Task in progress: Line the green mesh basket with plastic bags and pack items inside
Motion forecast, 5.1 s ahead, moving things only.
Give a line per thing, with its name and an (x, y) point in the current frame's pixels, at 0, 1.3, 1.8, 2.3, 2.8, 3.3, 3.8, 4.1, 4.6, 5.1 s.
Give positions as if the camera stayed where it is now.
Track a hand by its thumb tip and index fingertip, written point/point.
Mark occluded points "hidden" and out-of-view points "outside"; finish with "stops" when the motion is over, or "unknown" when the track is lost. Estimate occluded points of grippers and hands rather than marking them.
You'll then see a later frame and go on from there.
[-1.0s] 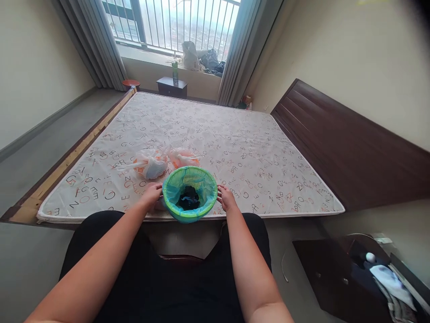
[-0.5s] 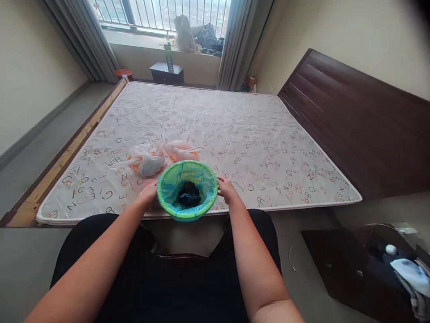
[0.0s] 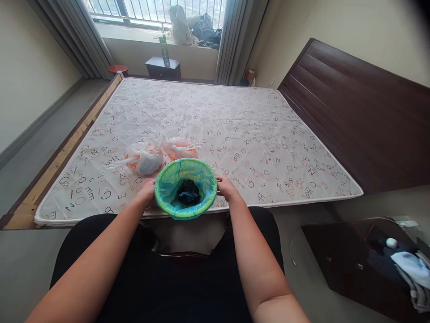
green mesh basket: (186, 188) (186, 192) (188, 194) (189, 197) (190, 196) (189, 196) (185, 199) (184, 199) (184, 196) (183, 192)
right hand: (209, 185)/(210, 180) (212, 177)/(213, 178) (217, 172)/(218, 173) (211, 175)/(213, 173) (214, 170)/(215, 171) (215, 169)/(213, 175) (209, 169)/(214, 180) (210, 167)/(214, 180) (210, 168)/(211, 171) (209, 173)/(210, 172)

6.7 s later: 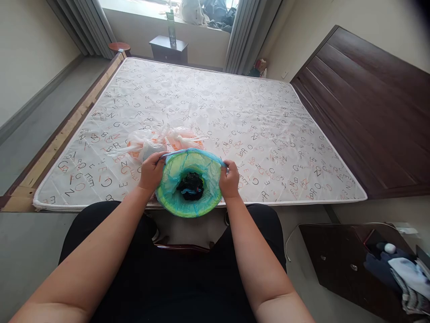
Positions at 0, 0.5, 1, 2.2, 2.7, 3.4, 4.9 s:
green mesh basket: (189, 184) (190, 171) stops
blue drawstring plastic bag: (190, 184) (190, 177) (191, 178) (190, 178) (190, 172) (190, 176) (179, 178)
left hand: (165, 157)/(169, 154) (158, 158)/(159, 154) (163, 165)/(160, 169) (152, 164)/(154, 165) (145, 158)/(150, 147) (137, 154)/(148, 145) (141, 152)/(153, 146)
right hand: (224, 165)/(221, 163) (223, 165)/(223, 166) (224, 168)/(226, 171) (230, 175)/(224, 172) (228, 171)/(225, 169) (231, 160)/(224, 167) (200, 177)/(197, 176)

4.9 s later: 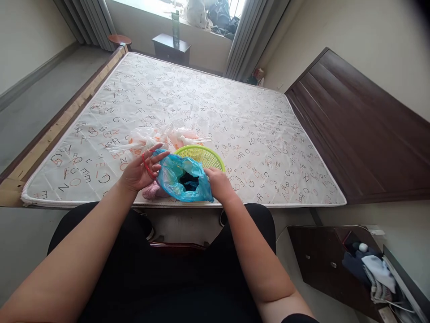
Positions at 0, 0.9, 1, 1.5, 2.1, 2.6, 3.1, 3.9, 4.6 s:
blue drawstring plastic bag: (185, 178) (181, 179) (180, 180) (183, 179) (185, 182) (181, 179) (182, 176) (199, 182) (195, 187)
left hand: (151, 150)/(161, 144) (153, 152)/(164, 146) (150, 151)/(162, 145) (137, 143)/(152, 143) (143, 146)/(146, 149) (142, 145)/(147, 142) (135, 133)/(135, 146) (183, 117)/(178, 134) (166, 115)/(173, 131)
right hand: (205, 177)/(202, 177) (195, 172)/(197, 171) (199, 171)/(200, 170) (225, 170)/(225, 162) (221, 212)/(221, 206) (236, 183)/(243, 172) (227, 154)/(226, 151) (215, 162)/(214, 153) (195, 182)/(194, 182)

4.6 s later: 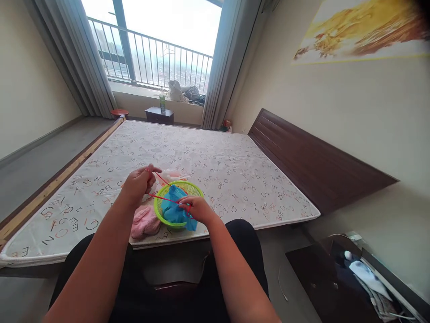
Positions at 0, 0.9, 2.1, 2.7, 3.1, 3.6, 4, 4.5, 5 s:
blue drawstring plastic bag: (177, 208) (178, 194) (185, 200) (179, 197) (176, 199) (178, 199) (180, 199) (181, 198) (182, 195)
left hand: (156, 164)/(160, 172) (174, 176)/(173, 168) (184, 187)/(183, 197) (174, 177)/(173, 183) (169, 176)/(168, 180) (179, 187)/(178, 193) (178, 190)/(180, 190) (179, 190)/(179, 188) (170, 181)/(170, 187)
right hand: (178, 206)/(177, 207) (176, 167)/(177, 171) (192, 162)/(195, 166) (183, 179)/(193, 186) (176, 199)/(187, 199) (176, 182)/(173, 183) (176, 183)/(173, 184) (183, 177)/(185, 181) (202, 171)/(204, 173)

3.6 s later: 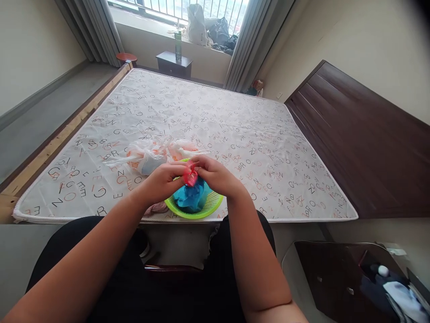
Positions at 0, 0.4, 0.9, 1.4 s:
blue drawstring plastic bag: (192, 195) (195, 195) (197, 192) (197, 184)
left hand: (195, 178)/(193, 184) (193, 180)/(196, 180) (195, 181)/(195, 177) (181, 162)/(181, 169)
right hand: (191, 168)/(186, 168) (191, 170)/(187, 170) (202, 160)/(203, 166) (228, 152)/(232, 155)

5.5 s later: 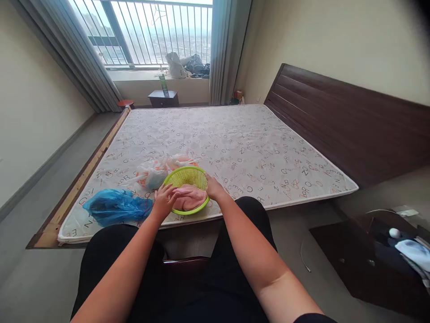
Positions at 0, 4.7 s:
green mesh basket: (186, 190) (199, 194)
pink cloth: (187, 197) (196, 186)
left hand: (177, 193)/(176, 188) (181, 186)/(186, 184)
right hand: (206, 188)/(205, 174) (196, 187)/(194, 182)

